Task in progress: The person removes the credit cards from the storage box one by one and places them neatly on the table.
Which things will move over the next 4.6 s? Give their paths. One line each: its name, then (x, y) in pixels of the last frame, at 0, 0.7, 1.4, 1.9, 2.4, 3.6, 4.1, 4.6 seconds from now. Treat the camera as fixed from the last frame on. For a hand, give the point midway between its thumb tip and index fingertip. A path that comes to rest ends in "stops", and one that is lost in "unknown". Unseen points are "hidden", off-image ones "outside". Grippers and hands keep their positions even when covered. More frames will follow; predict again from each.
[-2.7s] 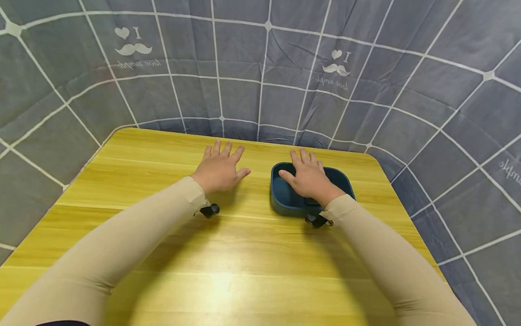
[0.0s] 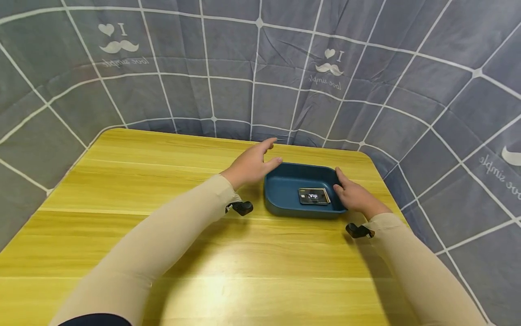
left hand: (278, 148) (312, 159) (312, 158) (315, 166) (314, 170) (308, 195) (307, 196) (306, 199)

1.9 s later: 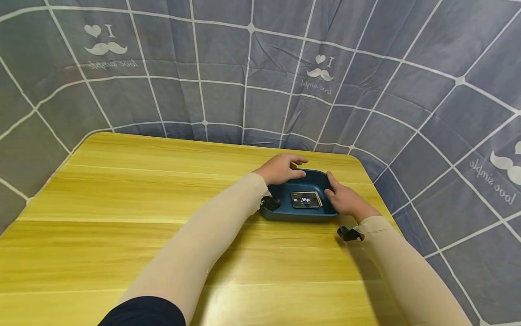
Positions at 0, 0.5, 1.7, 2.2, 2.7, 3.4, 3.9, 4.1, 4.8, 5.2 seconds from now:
left hand: (305, 168) (304, 172) (298, 197) (298, 199) (297, 201) (296, 199) (298, 196) stops

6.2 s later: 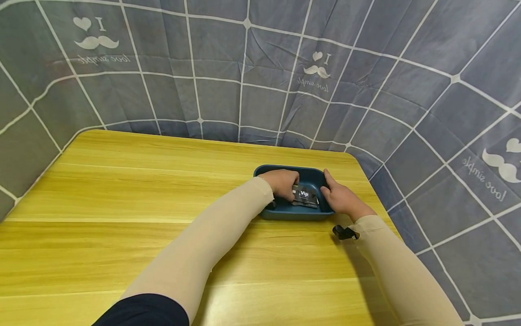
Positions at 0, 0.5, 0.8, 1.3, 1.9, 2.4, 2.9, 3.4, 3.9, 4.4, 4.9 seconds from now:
black VIP card: (304, 195) (304, 194) (305, 193) (305, 186) (301, 168) (268, 151) (215, 154) (181, 164) (164, 174) (156, 175) (150, 175)
left hand: (293, 192) (295, 189) (296, 186) (296, 176) (291, 159) (257, 141) (204, 144) (170, 156) (152, 168) (144, 168) (136, 169)

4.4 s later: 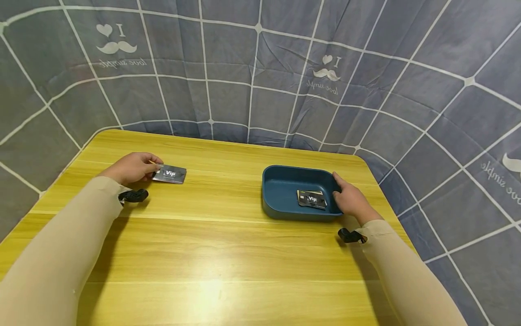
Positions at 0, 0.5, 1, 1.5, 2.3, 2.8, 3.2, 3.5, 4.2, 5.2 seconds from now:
black VIP card: (169, 174) (164, 174) (158, 173) stops
left hand: (158, 167) (151, 168) (145, 168) (143, 169) (144, 168) (178, 142) (225, 134) (266, 138) (314, 162) (316, 182)

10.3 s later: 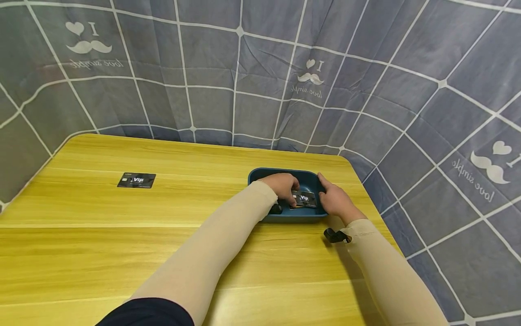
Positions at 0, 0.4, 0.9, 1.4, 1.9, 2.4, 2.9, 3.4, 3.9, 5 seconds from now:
black VIP card: (304, 199) (304, 199) (306, 199) (306, 198) (307, 195) (307, 183) (301, 164) (262, 157) (230, 159) (183, 178)
left hand: (296, 198) (297, 198) (300, 199) (301, 198) (299, 192) (298, 179) (292, 158) (252, 151) (219, 155) (172, 174)

